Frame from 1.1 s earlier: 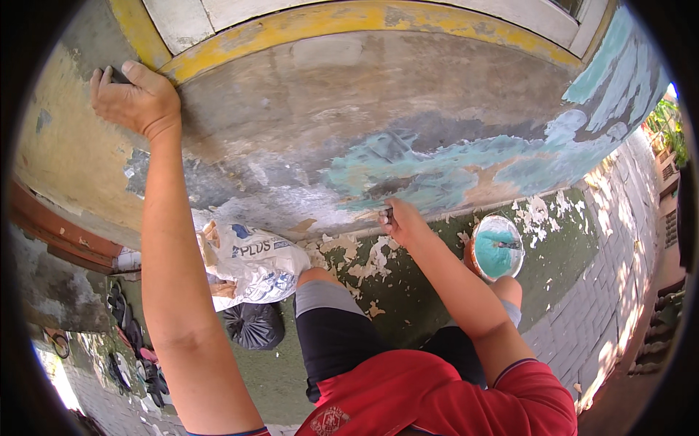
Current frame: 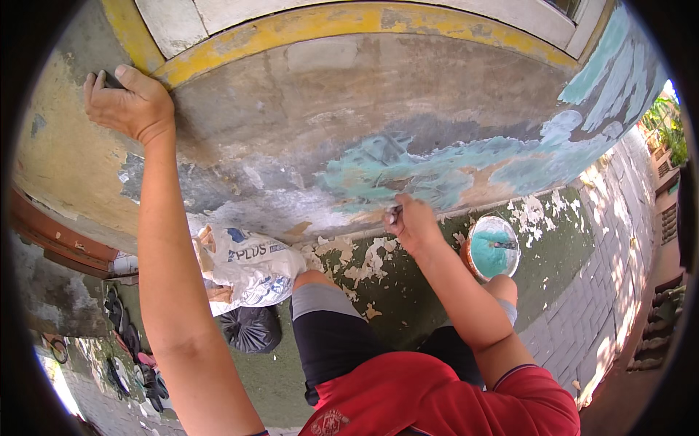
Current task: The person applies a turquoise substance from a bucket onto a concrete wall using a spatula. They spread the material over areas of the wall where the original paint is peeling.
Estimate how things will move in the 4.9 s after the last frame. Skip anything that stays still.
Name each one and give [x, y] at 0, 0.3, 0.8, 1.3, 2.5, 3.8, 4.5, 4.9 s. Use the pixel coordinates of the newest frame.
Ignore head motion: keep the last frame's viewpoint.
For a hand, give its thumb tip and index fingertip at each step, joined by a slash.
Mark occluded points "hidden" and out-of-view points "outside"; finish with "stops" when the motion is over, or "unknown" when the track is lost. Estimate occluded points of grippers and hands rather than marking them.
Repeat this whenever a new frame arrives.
metal spatula with dark handle: [394, 211] [374, 191] [384, 203] [389, 215] [398, 225] [359, 220] [391, 188] [390, 205]
right hand: [394, 195]/[392, 200] [382, 181]/[378, 183] [391, 193]/[388, 196] [395, 200]/[390, 204] [402, 210]/[398, 212] [364, 211]/[362, 210] [398, 176]/[392, 178] [396, 192]/[391, 197]

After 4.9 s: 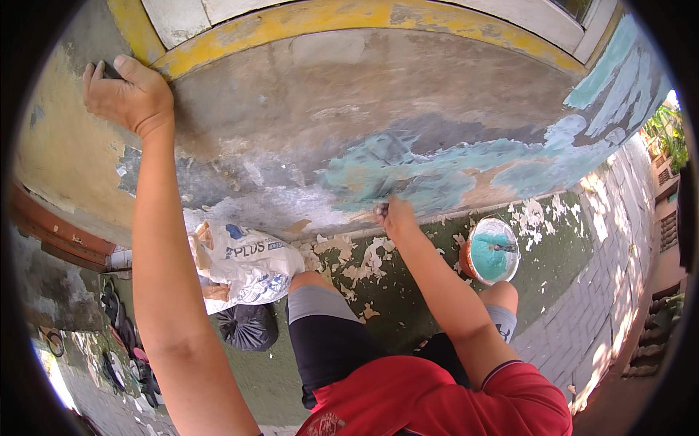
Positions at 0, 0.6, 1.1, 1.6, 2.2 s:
metal spatula with dark handle: [383, 206] [399, 200] [409, 207] [401, 218] [405, 226]
right hand: [390, 193]/[384, 198] [404, 186]/[400, 192] [415, 191]/[409, 198] [408, 203]/[402, 208] [409, 213]/[404, 218]

